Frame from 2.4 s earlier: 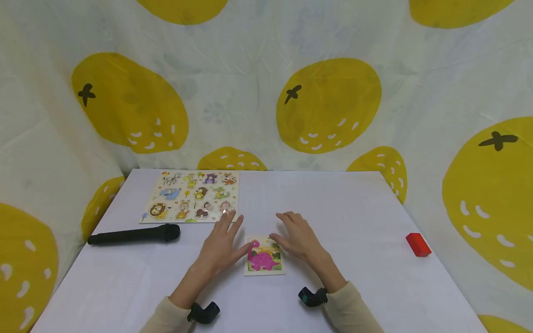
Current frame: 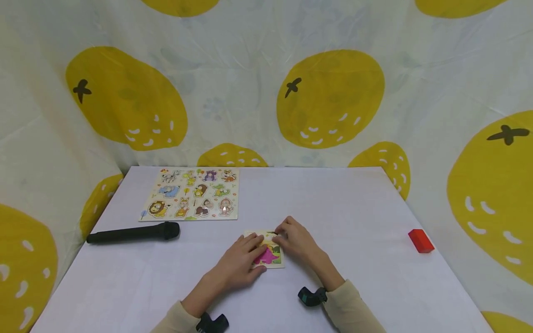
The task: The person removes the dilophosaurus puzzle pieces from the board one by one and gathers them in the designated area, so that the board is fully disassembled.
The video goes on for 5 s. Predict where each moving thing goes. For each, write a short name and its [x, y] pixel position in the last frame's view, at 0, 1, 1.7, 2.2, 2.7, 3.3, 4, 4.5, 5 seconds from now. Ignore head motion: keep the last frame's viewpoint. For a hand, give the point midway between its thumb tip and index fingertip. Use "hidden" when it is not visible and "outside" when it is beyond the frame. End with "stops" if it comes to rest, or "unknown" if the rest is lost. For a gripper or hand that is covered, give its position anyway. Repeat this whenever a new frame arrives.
puzzle piece with dark green leaves: [273, 236] [272, 236] [272, 233] [286, 220] [304, 208] [313, 205] stops
right hand: [280, 238] [281, 233] [280, 234] [295, 217] [312, 206] [323, 202] [324, 202] [312, 204] [295, 214]

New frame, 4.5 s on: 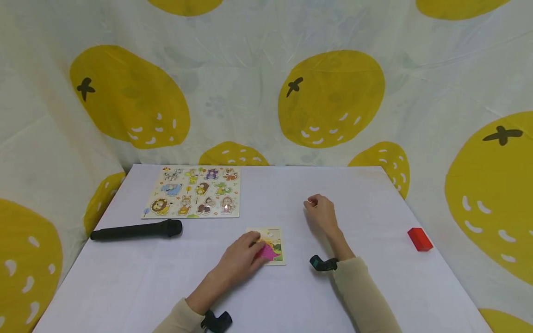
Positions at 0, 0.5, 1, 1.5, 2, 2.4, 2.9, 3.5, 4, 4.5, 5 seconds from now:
cream puzzle piece with pink tip: [266, 235] [266, 235] [266, 235] [266, 235] [265, 235] [266, 233] [264, 231] [279, 214] [294, 206] [300, 204] [301, 203]
right hand: [313, 202] [296, 212] [279, 226] [276, 236] [276, 235] [273, 232] [273, 231] [290, 212] [305, 203] [313, 201] [310, 205]

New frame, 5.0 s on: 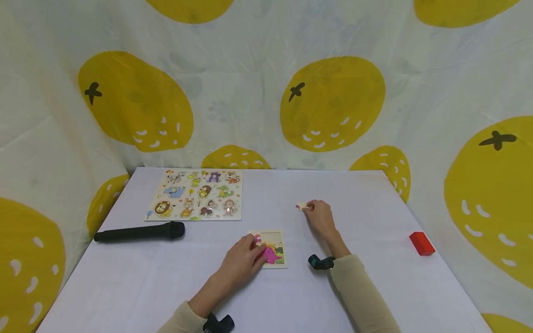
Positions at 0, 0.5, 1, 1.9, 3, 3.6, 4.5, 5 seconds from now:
left hand: [271, 254] [271, 254] [271, 255] [265, 256] [264, 261] stops
right hand: [311, 208] [312, 206] [311, 206] [308, 203] [272, 228] [264, 242] stops

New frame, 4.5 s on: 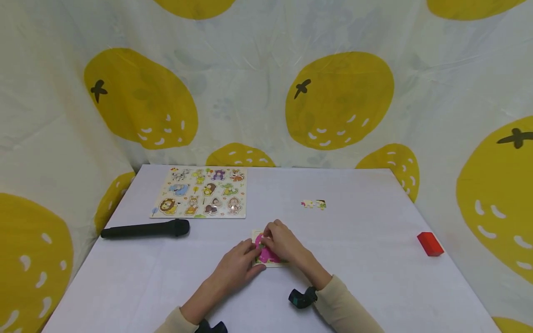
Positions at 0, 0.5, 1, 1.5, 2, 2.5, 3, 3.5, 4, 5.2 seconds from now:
puzzle piece with pink dinosaur head: [259, 238] [259, 237] [259, 237] [259, 237] [259, 237] [260, 236] [269, 225] [284, 212] [293, 207] [295, 204]
right hand: [268, 241] [269, 239] [268, 239] [270, 238] [267, 240] [265, 235] [274, 224] [290, 210] [300, 204] [300, 206]

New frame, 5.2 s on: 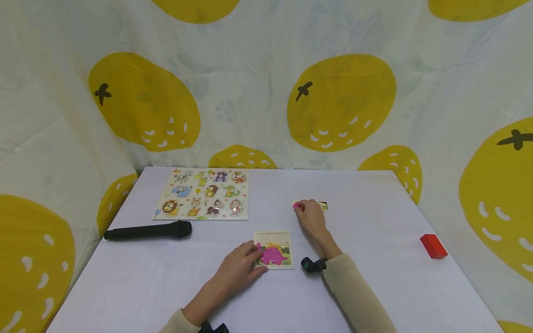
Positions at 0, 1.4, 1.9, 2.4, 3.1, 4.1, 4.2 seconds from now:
left hand: [271, 262] [271, 262] [270, 261] [273, 264] [280, 270] [284, 271] [284, 272]
right hand: [302, 208] [292, 227] [288, 243] [290, 250] stops

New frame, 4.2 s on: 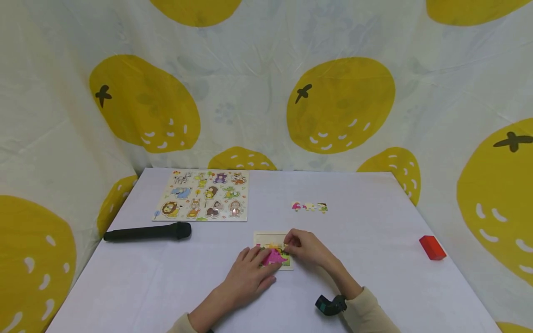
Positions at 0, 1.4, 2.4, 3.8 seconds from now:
orange and green puzzle piece: [283, 250] [285, 243] [309, 223] [324, 218]
right hand: [290, 248] [295, 242] [321, 223] [334, 218]

